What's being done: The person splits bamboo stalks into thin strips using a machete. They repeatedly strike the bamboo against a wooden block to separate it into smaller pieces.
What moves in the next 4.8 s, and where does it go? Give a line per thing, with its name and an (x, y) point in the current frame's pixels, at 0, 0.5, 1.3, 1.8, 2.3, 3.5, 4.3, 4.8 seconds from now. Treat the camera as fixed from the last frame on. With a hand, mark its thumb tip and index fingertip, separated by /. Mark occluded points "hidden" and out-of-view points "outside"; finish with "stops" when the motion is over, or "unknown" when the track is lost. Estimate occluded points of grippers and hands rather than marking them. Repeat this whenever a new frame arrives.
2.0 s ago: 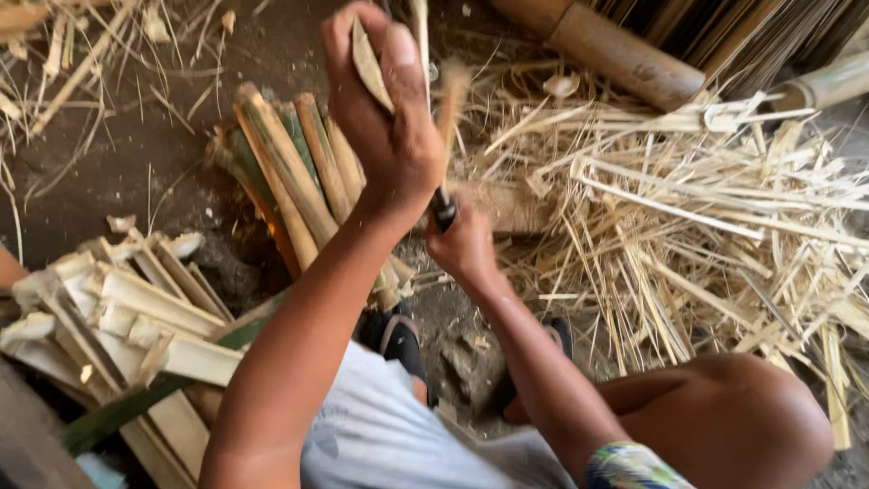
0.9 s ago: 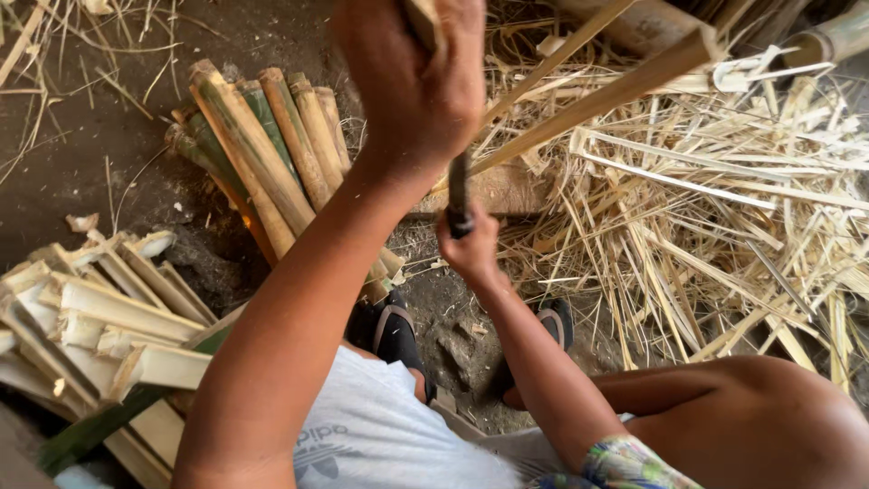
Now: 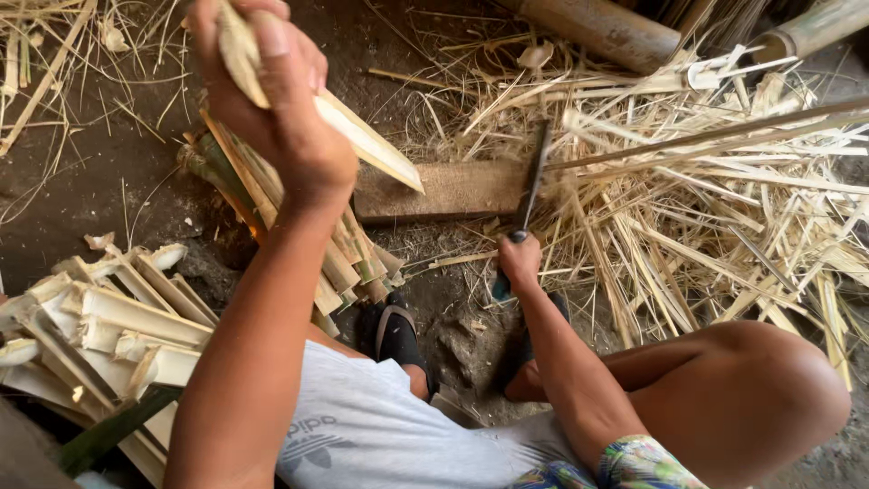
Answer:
machete: (534, 187) (447, 219) (444, 199) (405, 201) (428, 187) (389, 139) (427, 170) (440, 177)
wide tan bamboo slat: (333, 120) (328, 152) (309, 131) (327, 125) (306, 114) (348, 130) (291, 112) (285, 113)
left hand: (272, 30)/outside (199, 95)/(241, 80) (154, 88)/(198, 91) (225, 79)/(210, 67) (155, 60)/(160, 37) (239, 82)/(280, 115) (126, 64)/(170, 98) (117, 58)/(159, 82)
right hand: (499, 236)/(502, 244) (456, 271)/(465, 265) (451, 239)/(454, 229) (424, 256)/(430, 247) (441, 238)/(448, 229) (420, 249)/(431, 244) (439, 227)/(446, 223) (452, 232)/(457, 223)

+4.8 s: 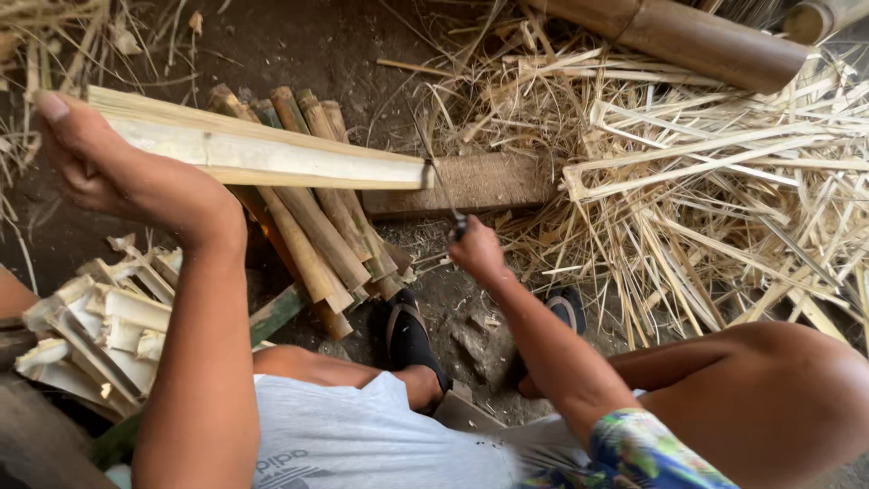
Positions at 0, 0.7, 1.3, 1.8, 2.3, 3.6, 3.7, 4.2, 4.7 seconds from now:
machete: (441, 183) (457, 217) (425, 225) (460, 223) (374, 175) (356, 144) (376, 151) (445, 195) (442, 201)
wide tan bamboo slat: (258, 152) (295, 172) (264, 165) (265, 151) (306, 143) (296, 124) (308, 133) (280, 118) (280, 128)
left hand: (65, 122)/(121, 134) (139, 106)/(198, 124) (71, 108)/(128, 118) (110, 98)/(148, 55) (233, 102)/(207, 60) (249, 78)/(201, 76) (264, 70)/(212, 80) (181, 47)/(141, 52) (180, 58)/(132, 55)
right hand: (456, 241)/(461, 231) (468, 253)/(483, 272) (449, 261)/(453, 276) (475, 255)/(480, 274) (423, 269)/(432, 291) (441, 272)/(446, 269) (427, 256)/(430, 264) (462, 230)/(470, 251) (464, 242)/(470, 262)

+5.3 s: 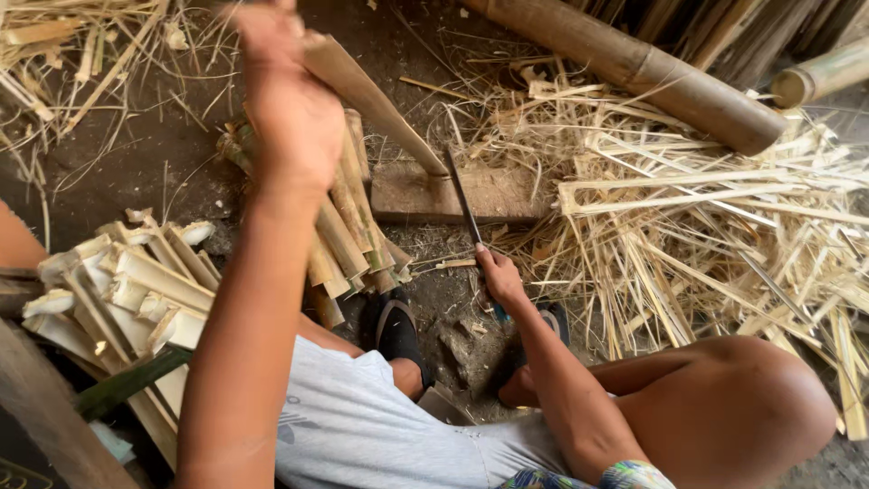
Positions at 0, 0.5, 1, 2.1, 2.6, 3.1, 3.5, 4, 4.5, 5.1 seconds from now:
machete: (466, 211) (477, 219) (472, 213) (456, 209) (466, 205) (477, 197) (481, 192) (436, 175) (454, 182) (476, 201)
wide tan bamboo slat: (373, 102) (443, 196) (348, 83) (315, 116) (334, 115) (345, 114) (341, 109) (364, 99) (360, 90) (391, 88)
left hand: (239, 17)/(278, 19) (447, 174)/(448, 157) (360, 52)/(356, 41) (184, 42)/(233, 29) (218, 34)/(280, 46) (237, 19)/(310, 46) (215, 27)/(292, 45) (312, 26)/(300, 29) (315, 12)/(308, 31) (358, 17)/(353, 34)
right hand: (482, 249)/(481, 269) (482, 258)/(476, 271) (478, 248)/(477, 275) (467, 243)/(470, 263) (470, 243)/(475, 268) (485, 229)/(492, 258) (488, 229)/(493, 258) (456, 233)/(458, 259) (472, 228)/(473, 252) (483, 238)/(487, 264)

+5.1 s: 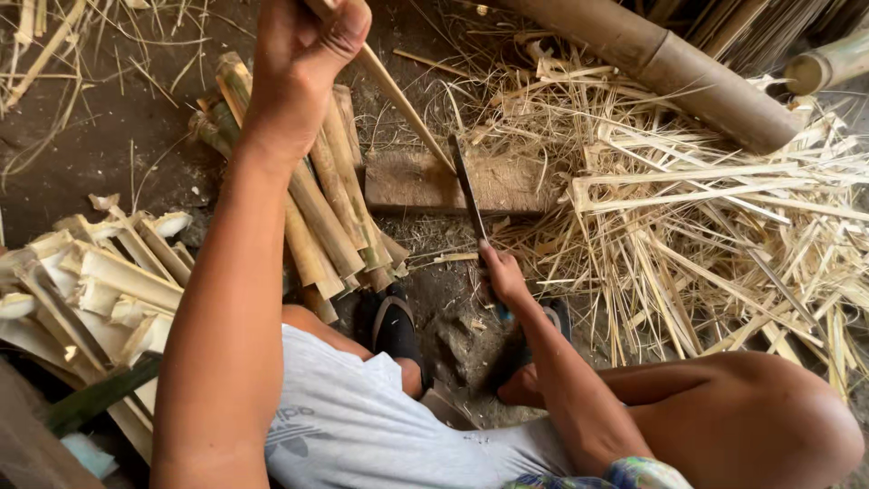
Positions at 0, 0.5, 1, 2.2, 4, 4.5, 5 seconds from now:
machete: (470, 201) (455, 155) (456, 191) (313, 240) (375, 233) (461, 183) (436, 195)
wide tan bamboo slat: (391, 88) (414, 108) (397, 105) (111, 318) hidden hidden hidden
green-skinned bamboo slat: (122, 384) (122, 384) (122, 384) (140, 382) (341, 68) (381, 105) (364, 96)
left hand: (359, 9)/(349, 27) (399, 11)/outside (377, 1)/outside (271, 272)/(255, 264) (350, 23)/(344, 69) (389, 72)/(381, 61) (380, 73)/(376, 60)
right hand: (478, 240)/(482, 266) (468, 222)/(463, 247) (469, 237)/(470, 262) (346, 275)/(366, 285) (397, 284)/(405, 269) (450, 251)/(466, 242) (444, 251)/(454, 243)

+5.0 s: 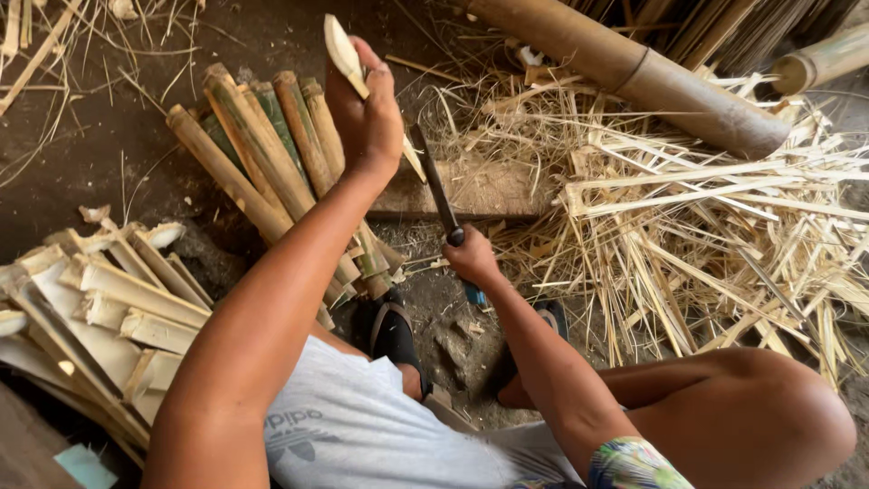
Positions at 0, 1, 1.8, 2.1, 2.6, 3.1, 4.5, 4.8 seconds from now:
machete: (439, 193) (536, 142) (532, 139) (531, 134) (560, 142) (495, 122) (443, 163) (446, 188)
green-skinned bamboo slat: (373, 95) (496, 188) (497, 178) (495, 172) (511, 167) (475, 170) (440, 89) (431, 92)
thin bamboo strip: hidden hidden hidden hidden hidden hidden (455, 101) (547, 91)
thin bamboo strip: hidden hidden hidden hidden hidden hidden (463, 146) (554, 149)
left hand: (385, 74)/(381, 61) (515, 208)/(510, 170) (517, 196)/(497, 180) (516, 192)/(504, 176) (500, 188)/(487, 168) outside/(432, 25) (430, 75)/(436, 53) (422, 61)/(440, 63)
right hand: (448, 248)/(458, 241) (550, 282)/(550, 256) (545, 260)/(562, 213) (543, 260)/(571, 246) (554, 256)/(579, 248) (528, 228)/(545, 210) (451, 224)/(462, 213) (447, 231)/(457, 221)

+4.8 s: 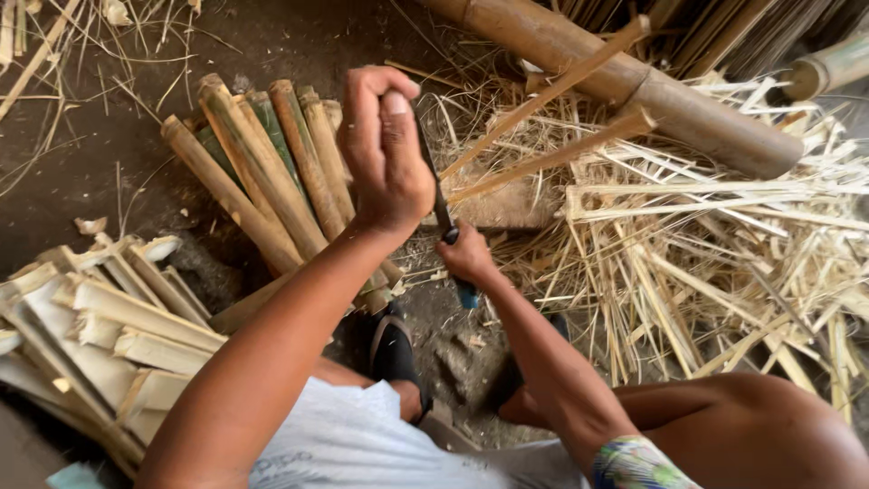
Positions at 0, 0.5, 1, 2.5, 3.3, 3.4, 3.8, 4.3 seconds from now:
machete: (439, 197) (458, 218) (495, 200) (430, 192) (472, 216) (451, 217) (423, 186) (447, 189)
green-skinned bamboo slat: (407, 115) (420, 114) (421, 103) (391, 192) (389, 169) (390, 163) (393, 153) (408, 150)
thin bamboo strip: (543, 99) (568, 97) (663, 120) hidden hidden hidden hidden hidden
thin bamboo strip: (550, 159) (595, 153) (668, 168) hidden hidden hidden hidden hidden
left hand: (397, 84)/(416, 84) (425, 89)/(443, 87) (419, 86)/(438, 60) (362, 163)/(342, 189) (334, 117)/(345, 113) (349, 109)/(349, 97) (354, 116)/(334, 125) (395, 117)/(358, 116)
right hand: (439, 241)/(450, 231) (443, 228)/(455, 215) (471, 245)/(478, 244) (483, 273)/(489, 251) (490, 269)/(494, 256) (475, 276)/(481, 265) (449, 276)/(462, 268) (471, 265)/(478, 254)

